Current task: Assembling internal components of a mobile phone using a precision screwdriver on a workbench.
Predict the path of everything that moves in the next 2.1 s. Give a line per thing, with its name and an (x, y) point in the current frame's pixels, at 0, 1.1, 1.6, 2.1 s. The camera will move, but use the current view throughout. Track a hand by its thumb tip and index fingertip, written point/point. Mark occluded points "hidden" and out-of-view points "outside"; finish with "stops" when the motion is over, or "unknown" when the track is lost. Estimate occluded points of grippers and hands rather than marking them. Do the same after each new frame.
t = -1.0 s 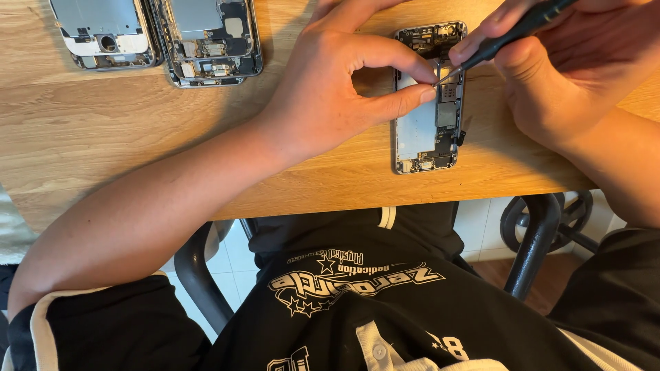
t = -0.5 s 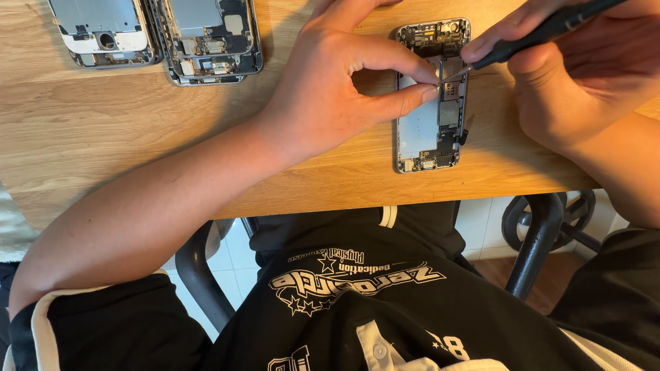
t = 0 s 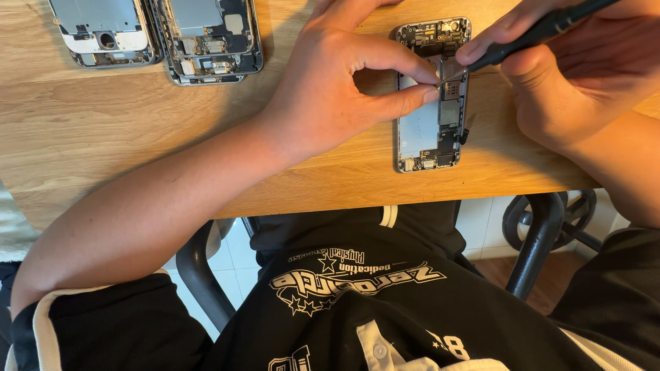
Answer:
black precision screwdriver: (524, 40) (544, 13) outside (515, 10)
open phone chassis with exposed logic board: (432, 96) (410, 50) stops
left hand: (435, 87)/(433, 74) (401, 153)/outside (400, 140)/outside (402, 140)/outside
right hand: (518, 52)/(511, 38) (494, 31)/outside (473, 31)/outside (499, 39)/outside

